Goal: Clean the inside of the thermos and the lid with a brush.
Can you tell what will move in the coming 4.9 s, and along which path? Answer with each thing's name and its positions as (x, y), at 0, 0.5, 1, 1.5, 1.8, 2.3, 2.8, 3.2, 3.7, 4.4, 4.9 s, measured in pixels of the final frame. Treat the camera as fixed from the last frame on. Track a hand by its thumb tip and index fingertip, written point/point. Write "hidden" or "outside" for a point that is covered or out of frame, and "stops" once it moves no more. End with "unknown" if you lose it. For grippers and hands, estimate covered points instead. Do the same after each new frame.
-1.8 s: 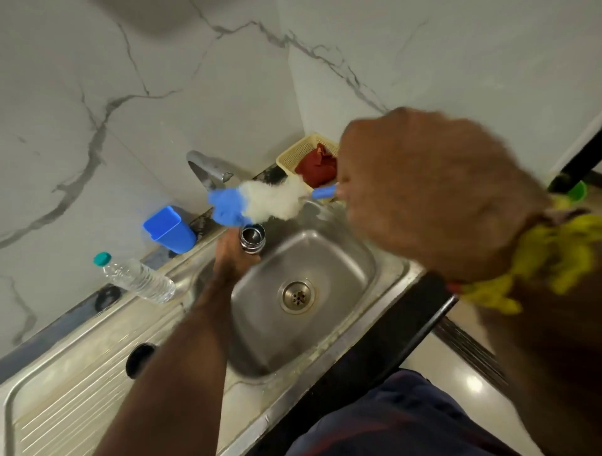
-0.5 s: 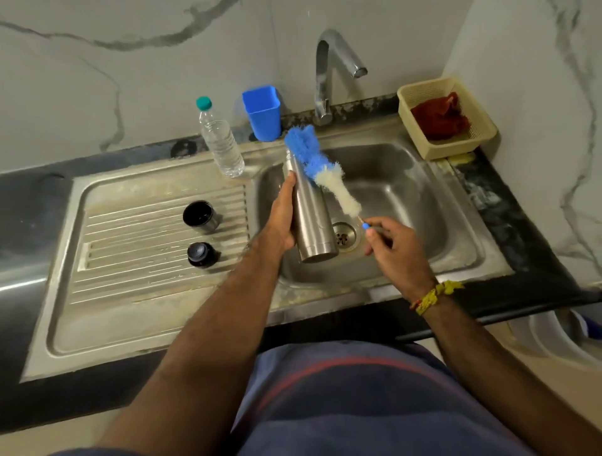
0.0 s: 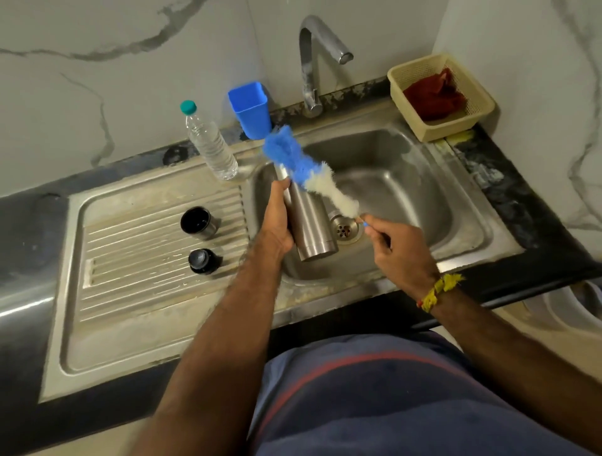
stainless steel thermos: (307, 212) (302, 206) (298, 194) (299, 187) (301, 190) (293, 174) (295, 182) (297, 182) (303, 196) (302, 200) (302, 187)
blue and white bottle brush: (326, 185) (333, 185) (338, 196) (339, 201) (338, 206) (351, 217) (344, 203) (338, 195) (335, 186) (336, 189) (336, 195)
left hand: (294, 182)/(313, 192) (293, 173)/(308, 189) (290, 177)/(305, 189) (291, 171)/(308, 179) (295, 175)/(312, 183) (285, 170)/(300, 176) (293, 175)/(305, 180) (291, 177)/(304, 183) (297, 196)/(308, 203) (299, 200)/(305, 206) (301, 187)/(309, 192)
right hand: (367, 226)/(362, 211) (371, 224)/(366, 208) (376, 243)/(373, 226) (377, 250)/(373, 232) (379, 255)/(375, 236) (390, 267)/(387, 248) (382, 253)/(379, 236) (378, 240)/(374, 223) (379, 227)/(373, 211) (377, 230)/(372, 216) (379, 238)/(374, 224)

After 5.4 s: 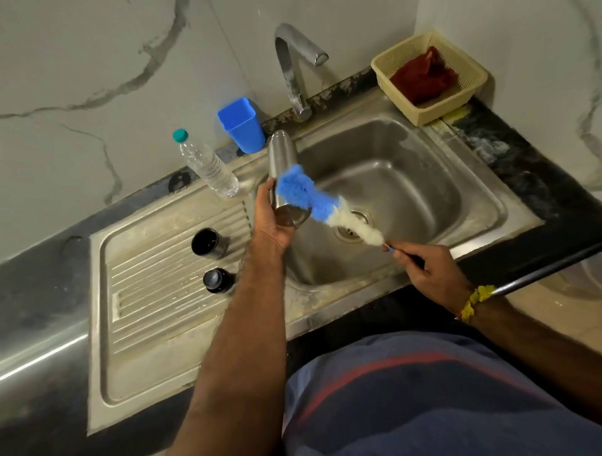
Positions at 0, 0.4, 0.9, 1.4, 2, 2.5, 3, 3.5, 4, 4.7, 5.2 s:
stainless steel thermos: (285, 175) (289, 185) (303, 196) (312, 202) (302, 207) (296, 190) (292, 178) (288, 186) (304, 201) (311, 207) (305, 207)
blue and white bottle brush: (343, 217) (345, 207) (337, 199) (331, 175) (347, 194) (334, 204) (350, 209) (343, 209) (334, 202) (340, 174) (349, 198)
left hand: (274, 179)/(294, 183) (285, 183)/(296, 185) (295, 192)/(309, 198) (312, 213)/(313, 215) (293, 208)/(309, 213) (291, 188)/(302, 191) (280, 171)/(303, 178) (285, 185)/(295, 187) (307, 199)/(314, 201) (314, 217)/(317, 219) (300, 209)/(312, 215)
right hand: (396, 256)/(387, 240) (395, 248)/(389, 232) (386, 242)/(378, 226) (382, 209)/(374, 200) (388, 234)/(380, 223) (386, 245)/(379, 230) (399, 254)/(392, 238) (395, 249)/(388, 233) (387, 240)/(379, 226) (384, 209)/(378, 207) (395, 237)/(386, 230)

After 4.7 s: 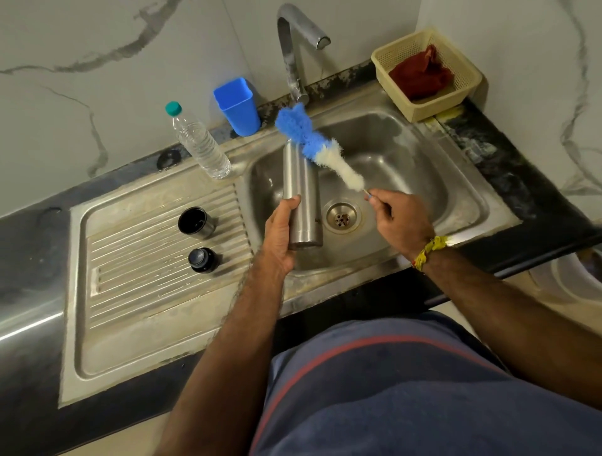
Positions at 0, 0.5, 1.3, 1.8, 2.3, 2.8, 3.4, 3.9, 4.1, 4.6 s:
stainless steel thermos: (302, 190) (296, 190) (281, 156) (288, 162) (299, 182) (306, 186) (300, 180) (283, 159) (287, 161) (296, 183)
blue and white bottle brush: (333, 159) (340, 185) (346, 205) (347, 188) (344, 177) (344, 153) (342, 190) (345, 205) (352, 192) (341, 183)
left hand: (305, 199)/(307, 204) (291, 192)/(303, 199) (276, 151)/(296, 161) (286, 164)/(295, 168) (302, 180)/(306, 192) (307, 198)/(310, 203) (293, 176)/(307, 187) (275, 154)/(295, 165) (287, 160)/(295, 167) (294, 186)/(299, 194)
right hand: (373, 196)/(367, 195) (382, 225)/(374, 219) (393, 247)/(386, 232) (389, 230)/(382, 218) (385, 218)/(377, 209) (382, 193)/(375, 189) (385, 235)/(376, 224) (392, 246)/(385, 234) (395, 235)/(387, 223) (383, 225)/(375, 217)

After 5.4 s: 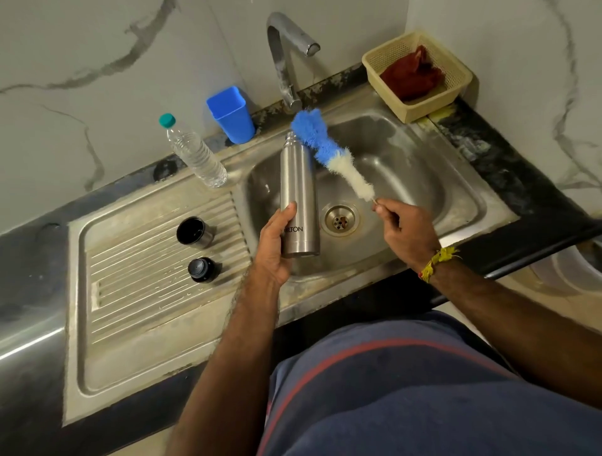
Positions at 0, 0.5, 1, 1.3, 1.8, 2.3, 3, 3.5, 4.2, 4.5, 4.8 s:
stainless steel thermos: (299, 195) (293, 187) (288, 163) (282, 168) (291, 182) (294, 195) (290, 189) (277, 170) (302, 195) (294, 190) (300, 174)
blue and white bottle brush: (342, 165) (337, 198) (341, 207) (349, 205) (344, 192) (339, 177) (339, 195) (344, 210) (342, 161) (350, 169) (350, 193)
left hand: (300, 206)/(303, 211) (288, 187)/(302, 194) (281, 158)/(303, 168) (281, 163)/(297, 170) (287, 188)/(297, 193) (291, 201)/(300, 207) (283, 186)/(300, 194) (267, 162)/(294, 171) (294, 191)/(316, 205) (277, 171)/(302, 178) (290, 158)/(304, 149)
right hand: (381, 208)/(374, 201) (383, 237)/(375, 227) (391, 245)/(383, 233) (398, 242)/(389, 230) (388, 229)/(380, 219) (380, 214)/(372, 208) (381, 235)/(374, 229) (393, 246)/(387, 235) (380, 196)/(373, 196) (392, 216)/(385, 207) (396, 229)/(391, 220)

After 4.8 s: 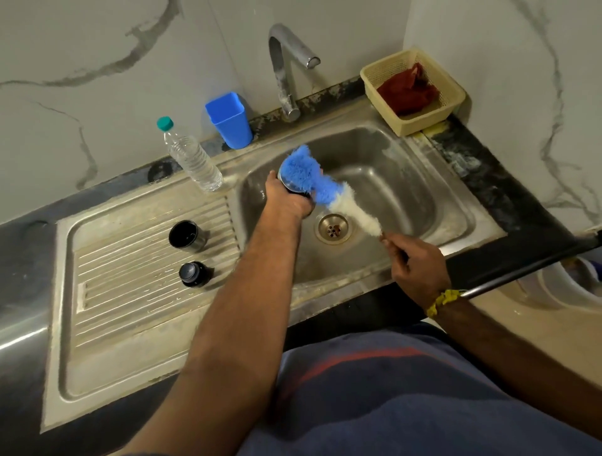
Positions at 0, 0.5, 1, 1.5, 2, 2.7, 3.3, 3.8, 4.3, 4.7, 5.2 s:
stainless steel thermos: (295, 181) (282, 178) (301, 185) (294, 177) (289, 199) (271, 215) (243, 214) (228, 207) (253, 201) (255, 198) (158, 239)
blue and white bottle brush: (344, 202) (343, 213) (338, 207) (331, 203) (336, 173) (319, 190) (326, 190) (305, 180) (318, 170) (303, 170) (279, 188)
left hand: (286, 166)/(300, 157) (270, 174)/(298, 177) (288, 167)/(306, 169) (275, 166)/(291, 166) (315, 217)/(287, 209) (293, 242)/(259, 219) (245, 255)/(230, 205) (226, 236)/(212, 194) (280, 223)/(245, 207) (283, 222)/(248, 201) (205, 248)/(166, 249)
right hand: (388, 239)/(383, 231) (394, 246)/(386, 234) (383, 244)/(377, 234) (377, 240)/(371, 230) (375, 220)/(366, 212) (364, 226)/(356, 239) (379, 214)/(374, 229) (355, 209)/(352, 209) (370, 211)/(361, 209) (344, 210)/(336, 219) (322, 224)/(313, 236)

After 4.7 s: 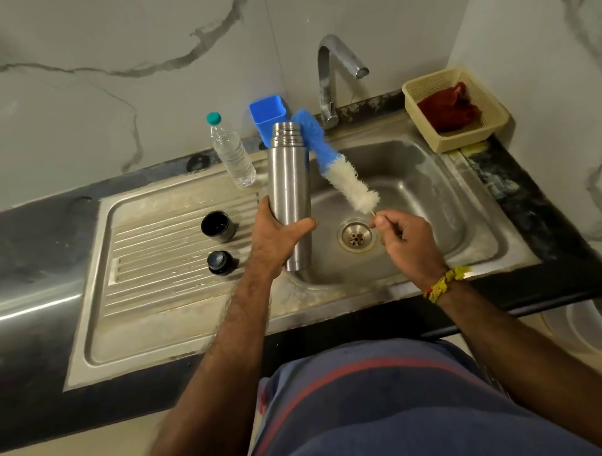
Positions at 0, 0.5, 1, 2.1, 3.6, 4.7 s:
stainless steel thermos: (291, 196) (198, 222) (141, 272) (137, 261) stops
blue and white bottle brush: (341, 174) (316, 189) (274, 218) (272, 221) (338, 202) (332, 194)
black thermos stopper lid: (221, 262) (221, 262) (221, 262) (221, 261) (292, 195) (290, 180)
left hand: (316, 221)/(284, 198) (239, 236)/(204, 233) (186, 275)/(141, 278) (246, 259)/(206, 251) (310, 198)/(289, 184) (290, 163)/(300, 163)
right hand: (377, 218)/(367, 225) (353, 229)/(343, 239) (312, 253)/(302, 262) (308, 253)/(303, 259) (374, 241)/(367, 235) (374, 236)/(367, 229)

